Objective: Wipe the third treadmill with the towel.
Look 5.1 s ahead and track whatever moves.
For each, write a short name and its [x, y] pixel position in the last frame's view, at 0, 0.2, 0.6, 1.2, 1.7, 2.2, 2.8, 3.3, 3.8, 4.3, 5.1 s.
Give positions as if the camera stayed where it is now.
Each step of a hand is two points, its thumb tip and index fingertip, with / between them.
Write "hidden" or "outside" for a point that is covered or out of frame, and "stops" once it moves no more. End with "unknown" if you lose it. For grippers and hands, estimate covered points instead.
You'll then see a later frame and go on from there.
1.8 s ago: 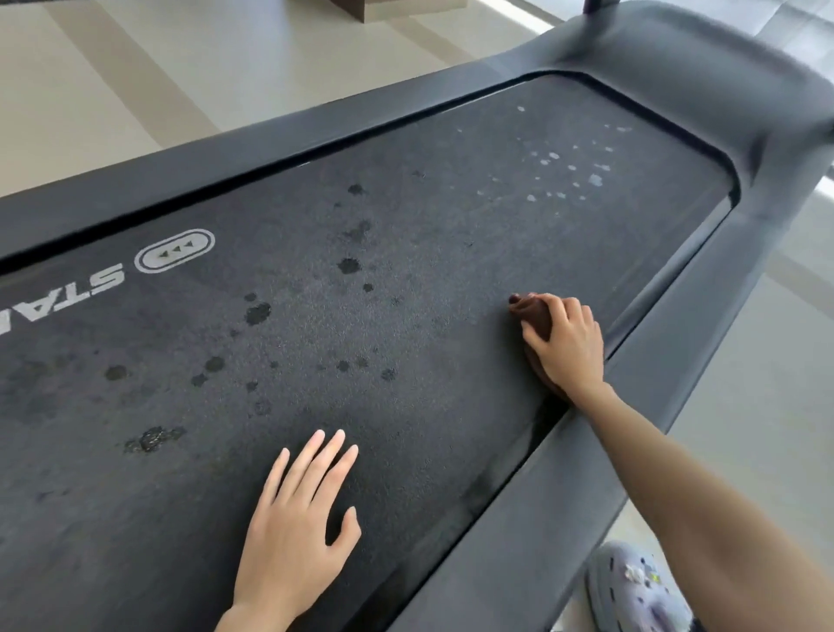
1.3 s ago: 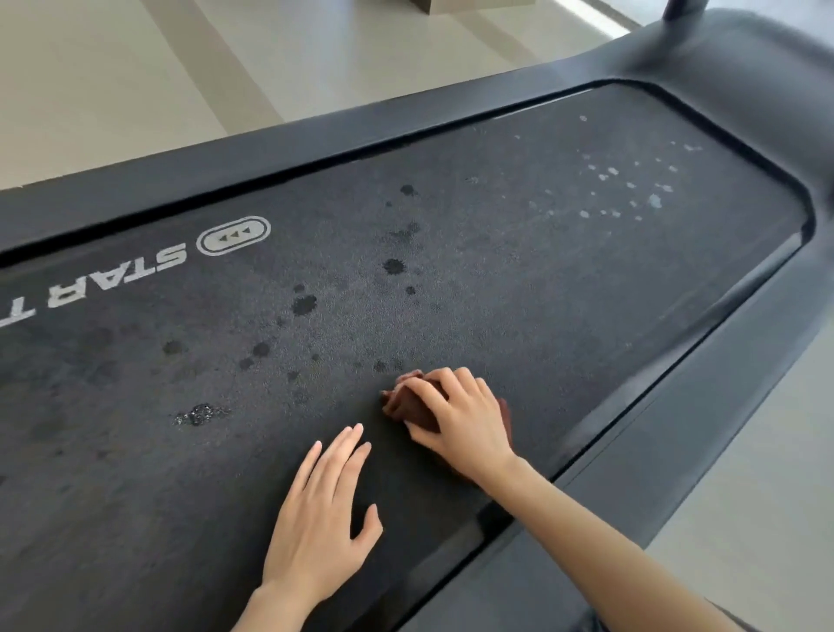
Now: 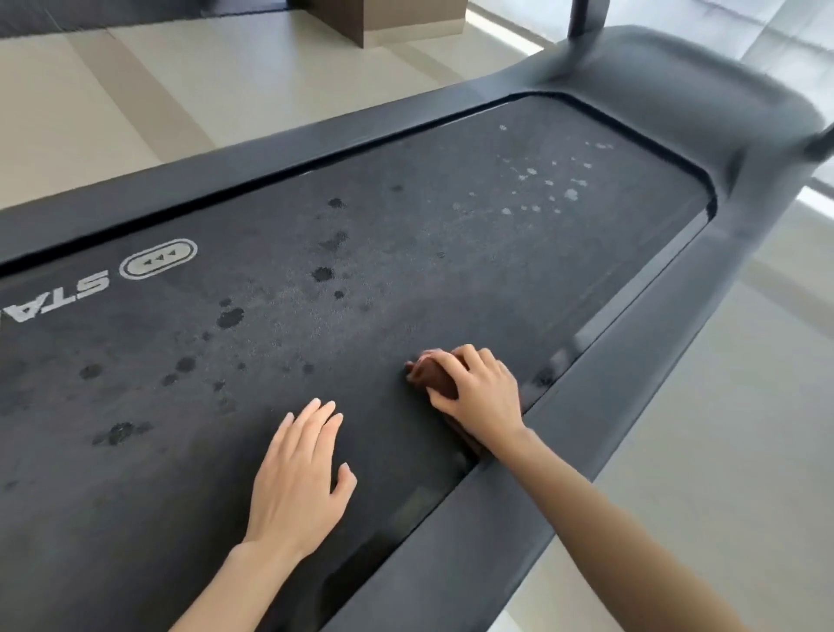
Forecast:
brown towel: [447, 384] [539, 313] [507, 343] [522, 324] [560, 268] [514, 250] [480, 285] [546, 256] [620, 228] [579, 228] [604, 181]
left hand: [342, 466]/[335, 425] [429, 388]/[420, 337] [453, 367]/[437, 330] [454, 371]/[435, 339] [454, 371]/[439, 335] [449, 365]/[442, 332] [448, 362]/[439, 330] [455, 352]/[436, 331] [531, 281]/[522, 250] stops
right hand: [433, 389]/[436, 359] [524, 304]/[540, 288] [495, 345]/[501, 320] [510, 333]/[515, 310] [547, 259]/[564, 249] [502, 250]/[506, 233] [471, 293]/[466, 269] [534, 259]/[537, 240] [610, 226]/[621, 213] [570, 231]/[570, 213] [596, 176]/[606, 169]

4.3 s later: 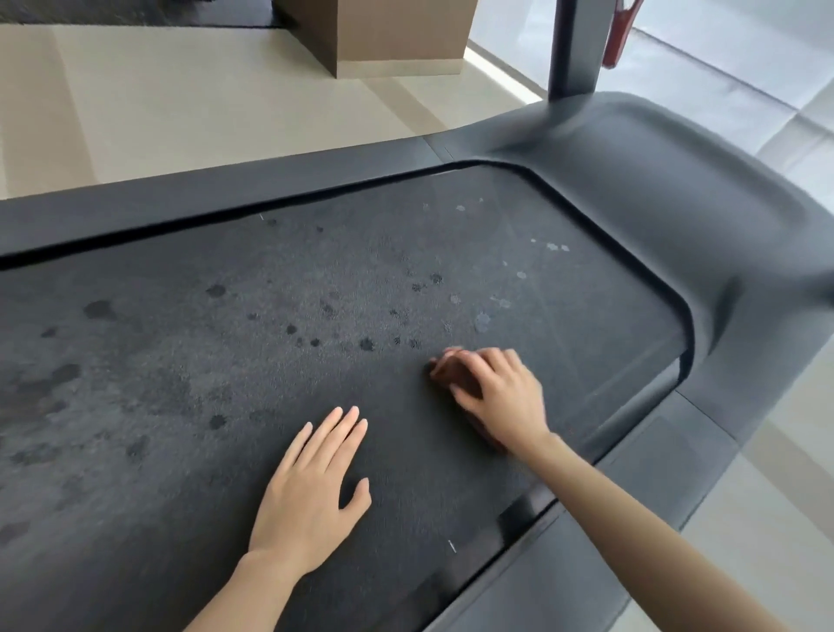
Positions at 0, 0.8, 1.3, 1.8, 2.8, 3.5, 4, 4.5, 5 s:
brown towel: [469, 384] [537, 304] [448, 358] [447, 476] [642, 328] [649, 305] [628, 279] [598, 281] [612, 343]
left hand: [364, 478]/[360, 426] [362, 480]/[363, 426] [361, 477]/[359, 425] [363, 475]/[364, 419] [528, 402]/[518, 366] stops
right hand: [456, 387]/[461, 359] [525, 296]/[543, 286] [438, 359]/[442, 332] [427, 491]/[440, 455] [629, 325]/[648, 308] [641, 296]/[654, 290] [617, 272]/[631, 267] [590, 274]/[596, 263] [607, 343]/[606, 325]

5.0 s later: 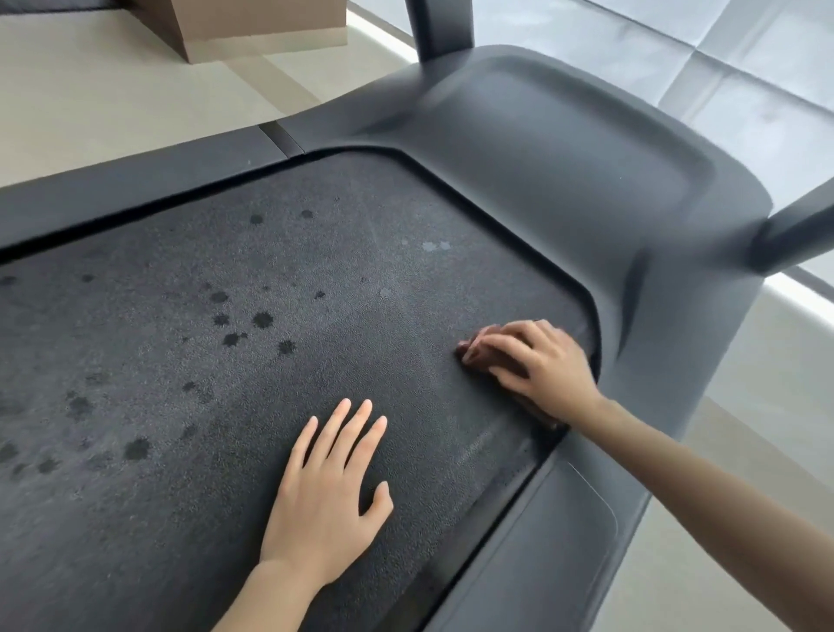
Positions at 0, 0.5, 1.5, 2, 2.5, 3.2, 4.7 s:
brown towel: [502, 364] [496, 394] outside hidden hidden hidden hidden
right hand: [495, 365]/[492, 340] [479, 389]/[488, 365] outside unknown

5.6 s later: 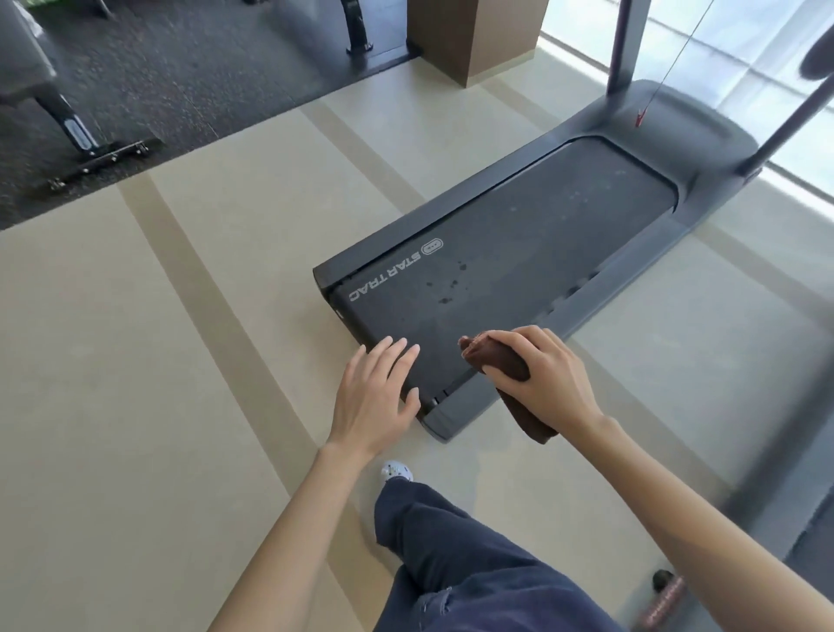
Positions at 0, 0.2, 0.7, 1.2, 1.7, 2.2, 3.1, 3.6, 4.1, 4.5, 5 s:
brown towel: [508, 370] [463, 318] [384, 264] [283, 230] [320, 180] [353, 156] [340, 124] [370, 257] [382, 289] [412, 323] [368, 299]
left hand: [409, 389]/[410, 349] [369, 341]/[375, 301] [300, 254]/[320, 234] [215, 196]/[248, 187] [275, 144]/[303, 137] [343, 140]/[369, 144] [360, 111]/[373, 119] [380, 235]/[390, 243] [390, 269]/[402, 278] [393, 275]/[404, 283] [393, 276]/[404, 283]
right hand: [489, 366]/[489, 338] [446, 312]/[449, 286] [371, 257]/[383, 236] [276, 223]/[297, 205] [315, 175]/[337, 165] [351, 150]/[374, 147] [346, 121]/[358, 127] [375, 253]/[383, 259] [381, 284]/[387, 290] [417, 319]/[421, 326] [368, 295]/[374, 300]

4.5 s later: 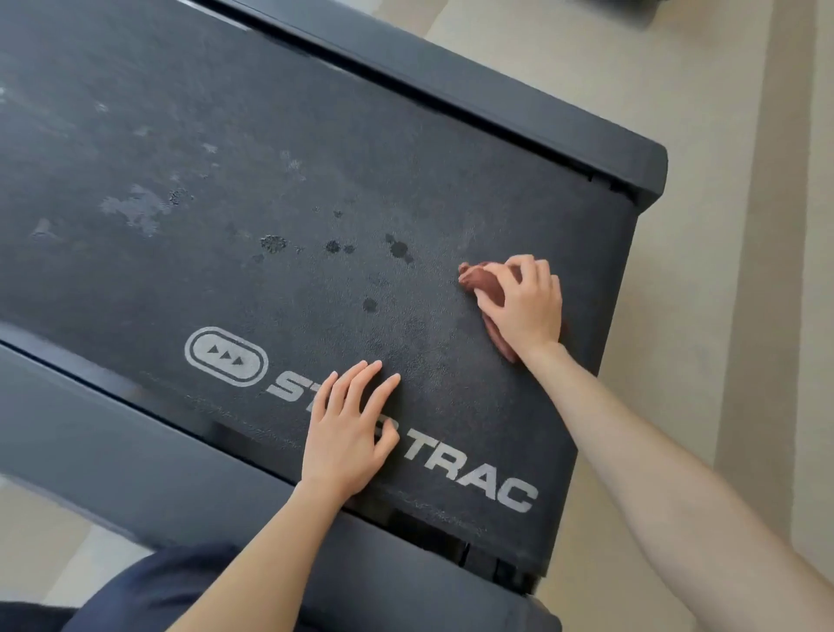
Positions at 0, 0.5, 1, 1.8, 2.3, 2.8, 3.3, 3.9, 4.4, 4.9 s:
brown towel: [496, 297] [499, 445] [542, 283] [432, 302] [440, 326] [416, 314] [389, 313] [373, 325] [359, 193] [363, 213]
left hand: [385, 418]/[390, 377] [386, 417]/[388, 377] [388, 418]/[390, 378] [284, 403]/[296, 360] [281, 404]/[295, 363] [305, 350]/[294, 313] [306, 348]/[296, 312] [308, 351]/[297, 314] [310, 352]/[298, 315] [138, 324]/[139, 289]
right hand: [481, 289]/[494, 271] [487, 452]/[492, 424] [529, 277]/[549, 261] [416, 290]/[435, 274] [425, 322]/[433, 296] [402, 315]/[404, 290] [378, 320]/[374, 294] [359, 335]/[356, 306] [339, 187]/[352, 171] [351, 197]/[369, 184]

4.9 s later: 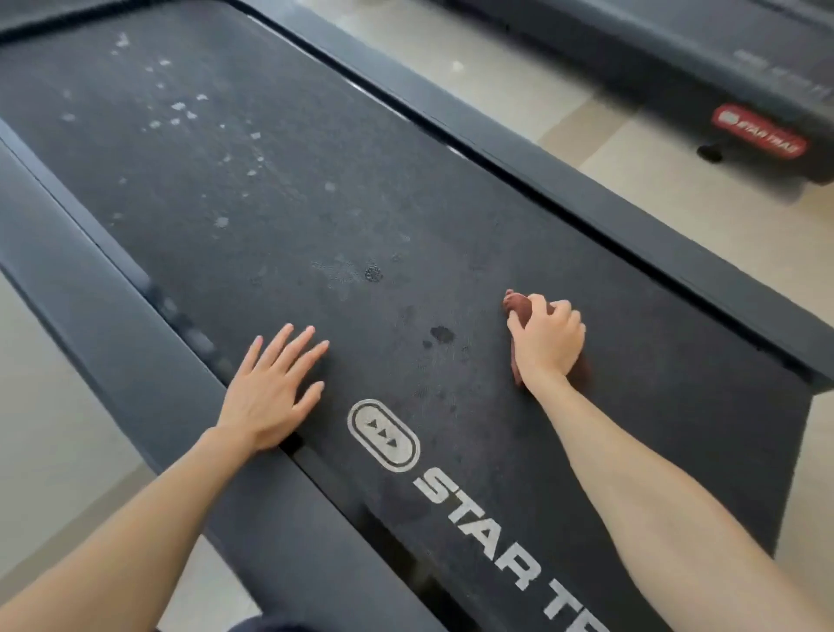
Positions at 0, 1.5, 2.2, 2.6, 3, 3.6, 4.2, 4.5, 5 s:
brown towel: [526, 326] [381, 431] [469, 311] [403, 332] [458, 252] [420, 240] [388, 231] [325, 342] [332, 283]
left hand: [323, 383]/[323, 347] [307, 389]/[323, 350] [273, 361]/[310, 339] [275, 358]/[310, 340] [277, 361]/[312, 340] [277, 362]/[311, 342] [217, 319]/[229, 283] stops
right hand: [521, 310]/[539, 301] [364, 427]/[381, 403] [452, 295]/[472, 287] [386, 330]/[399, 312] [441, 240]/[465, 230] [403, 225]/[426, 214] [367, 218]/[389, 205] [309, 353]/[316, 324] [311, 277]/[331, 262]

